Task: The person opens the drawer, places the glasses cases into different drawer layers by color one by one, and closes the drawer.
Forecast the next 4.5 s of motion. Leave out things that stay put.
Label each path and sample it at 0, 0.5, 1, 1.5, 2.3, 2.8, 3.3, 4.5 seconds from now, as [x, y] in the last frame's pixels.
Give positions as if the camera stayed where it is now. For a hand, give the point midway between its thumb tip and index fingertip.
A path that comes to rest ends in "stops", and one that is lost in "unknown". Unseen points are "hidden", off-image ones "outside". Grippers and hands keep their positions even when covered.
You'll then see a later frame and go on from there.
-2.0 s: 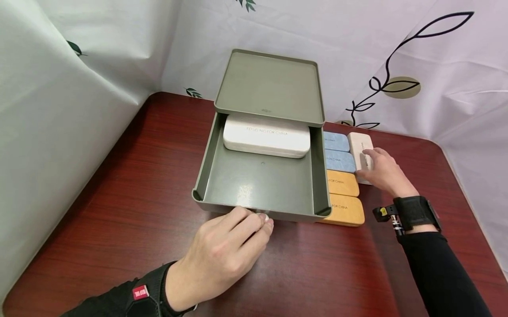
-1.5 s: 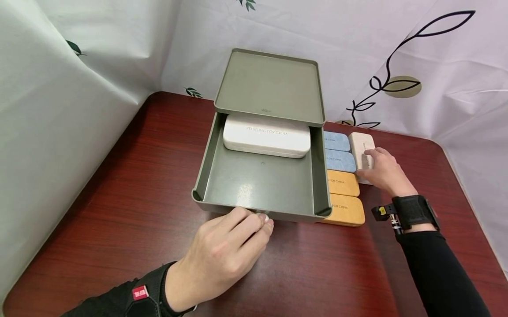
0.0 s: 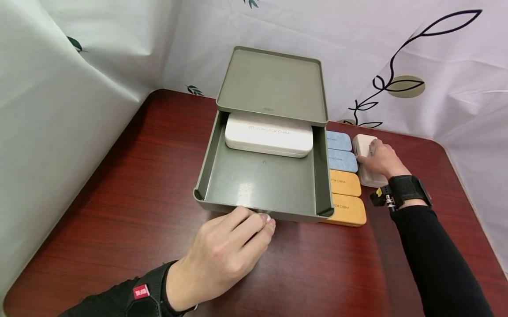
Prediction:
right hand: [366, 151] [366, 150] [366, 151] [368, 148] [366, 145] [364, 141] stops

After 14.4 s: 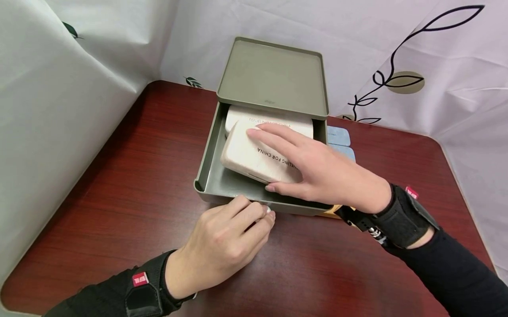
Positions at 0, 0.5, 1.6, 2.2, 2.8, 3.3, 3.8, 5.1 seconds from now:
white glasses case: [270, 157] [268, 161] [263, 165] stops
right hand: [256, 162] [251, 167] [244, 170] [243, 171] [247, 167] [274, 151] [293, 153] [335, 164]

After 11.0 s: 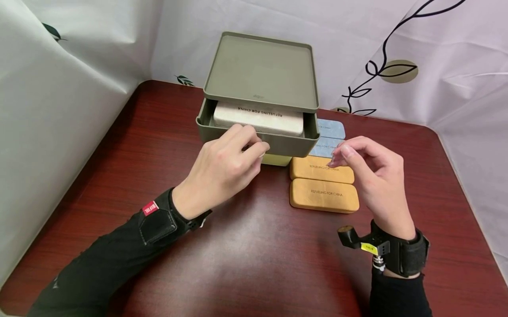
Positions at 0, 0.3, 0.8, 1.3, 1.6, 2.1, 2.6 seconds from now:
left hand: [252, 148] [252, 146] [252, 144] [255, 139] [256, 137] [256, 136] [258, 133]

